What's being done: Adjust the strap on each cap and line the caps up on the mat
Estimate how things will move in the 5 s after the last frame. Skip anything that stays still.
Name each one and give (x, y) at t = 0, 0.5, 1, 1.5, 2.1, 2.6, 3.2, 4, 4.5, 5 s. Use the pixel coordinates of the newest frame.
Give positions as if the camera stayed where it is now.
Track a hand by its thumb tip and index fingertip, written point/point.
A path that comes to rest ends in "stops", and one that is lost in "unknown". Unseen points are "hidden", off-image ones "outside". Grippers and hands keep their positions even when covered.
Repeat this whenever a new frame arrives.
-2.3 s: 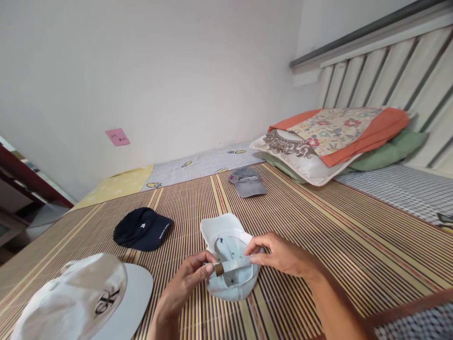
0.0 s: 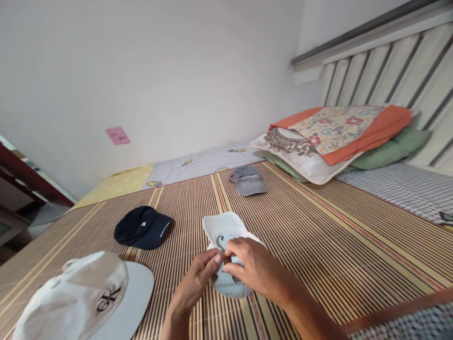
white cap with pony logo: (228, 255) (232, 255) (232, 256) (230, 255) (231, 256) (232, 256) (231, 257) (227, 259) (218, 271) (225, 268)
left hand: (224, 256)/(225, 271) (228, 269)/(225, 271) (226, 263)/(226, 273) (218, 264)/(214, 272) (212, 268)/(214, 263) (202, 249)/(206, 242) (203, 262)/(215, 248) (194, 246)/(200, 237) (176, 250)/(186, 240) (195, 246)/(207, 246)
right hand: (225, 266)/(228, 265) (255, 267)/(246, 263) (254, 263)/(249, 266) (259, 258)/(249, 255) (254, 246)/(247, 242) (269, 230)/(259, 224) (269, 249)/(248, 237) (255, 237)/(246, 235) (262, 238)/(248, 226) (255, 224)/(227, 223)

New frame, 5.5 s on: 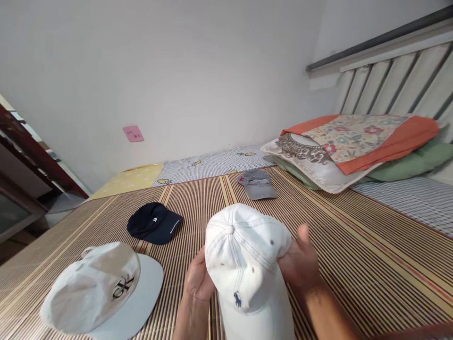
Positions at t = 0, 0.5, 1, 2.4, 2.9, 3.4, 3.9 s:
white cap with pony logo: (248, 269) (245, 270) (245, 270) (246, 284) (266, 273) (265, 273) (258, 269)
left hand: (212, 245)/(223, 247) (197, 242)/(223, 238) (200, 239)/(228, 237) unknown

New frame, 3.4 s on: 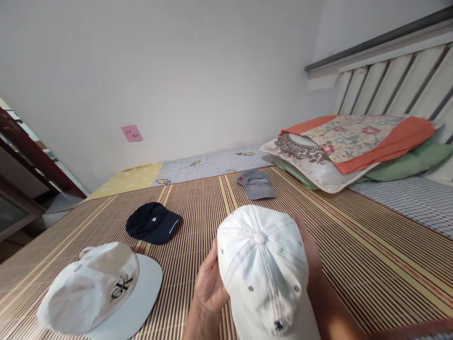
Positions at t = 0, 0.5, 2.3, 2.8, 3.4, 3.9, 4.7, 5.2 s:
white cap with pony logo: (265, 272) (258, 268) (258, 279) (269, 284) (254, 270) (250, 267) (246, 259) (250, 262)
left hand: (219, 239)/(240, 240) (227, 244)/(236, 241) (209, 247)/(214, 242) (208, 253)/(210, 241) (210, 238)/(220, 233) (217, 241)/(223, 233) (221, 241)/(221, 230) (225, 249)/(227, 251)

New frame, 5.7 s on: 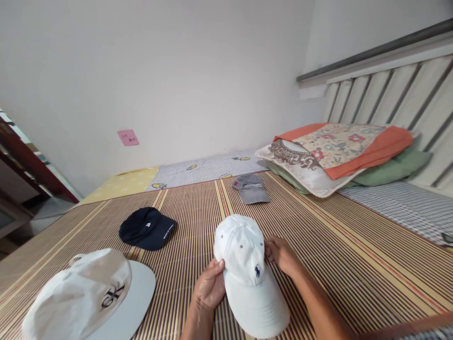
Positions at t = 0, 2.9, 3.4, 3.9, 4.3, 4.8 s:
white cap with pony logo: (247, 270) (226, 252) (216, 197) (219, 190) stops
left hand: (226, 261)/(228, 250) (222, 297)/(221, 283) (214, 222)/(212, 215) (215, 198)/(215, 198) (220, 202)/(221, 204) (227, 223)/(229, 222)
right hand: (268, 242)/(269, 252) (257, 245)/(260, 251) (262, 244)/(261, 251) (264, 245)/(261, 252) (264, 245)/(262, 251) (261, 245)/(259, 249)

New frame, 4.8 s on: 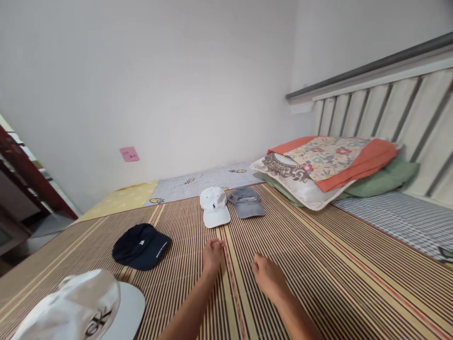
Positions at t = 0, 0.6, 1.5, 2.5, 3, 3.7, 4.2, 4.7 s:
navy baseball cap: (141, 246) (141, 246) (141, 246) (141, 246) (141, 246) (141, 246) (141, 246) (160, 256)
left hand: (221, 239)/(223, 238) (224, 317)/(222, 288) (215, 320)/(217, 292) (215, 313)/(212, 282) (211, 283)/(209, 280) (175, 282)/(168, 292) (166, 282)/(160, 285) unknown
right hand: (255, 263)/(253, 267) (250, 263)/(247, 260) (248, 279)/(249, 260) (249, 281)/(249, 263) (248, 281)/(248, 263) (250, 280)/(250, 262) (193, 266)/(192, 261) unknown

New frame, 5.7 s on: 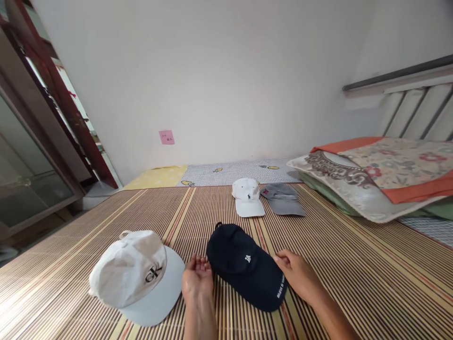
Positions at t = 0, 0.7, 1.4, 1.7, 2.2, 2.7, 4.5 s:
navy baseball cap: (245, 265) (253, 268) (272, 242) (267, 244) (268, 245) (270, 253) (272, 277)
left hand: (197, 257)/(193, 257) (213, 255)/(212, 252) (236, 246)/(243, 245) (233, 246)/(233, 238) (238, 245)/(234, 234) (251, 264)/(255, 268) (240, 264)/(238, 254)
right hand: (277, 255)/(278, 263) (279, 254)/(272, 250) (303, 245)/(291, 236) (299, 250)/(287, 239) (291, 256)/(277, 243) (285, 257)/(274, 248) (286, 275)/(281, 277)

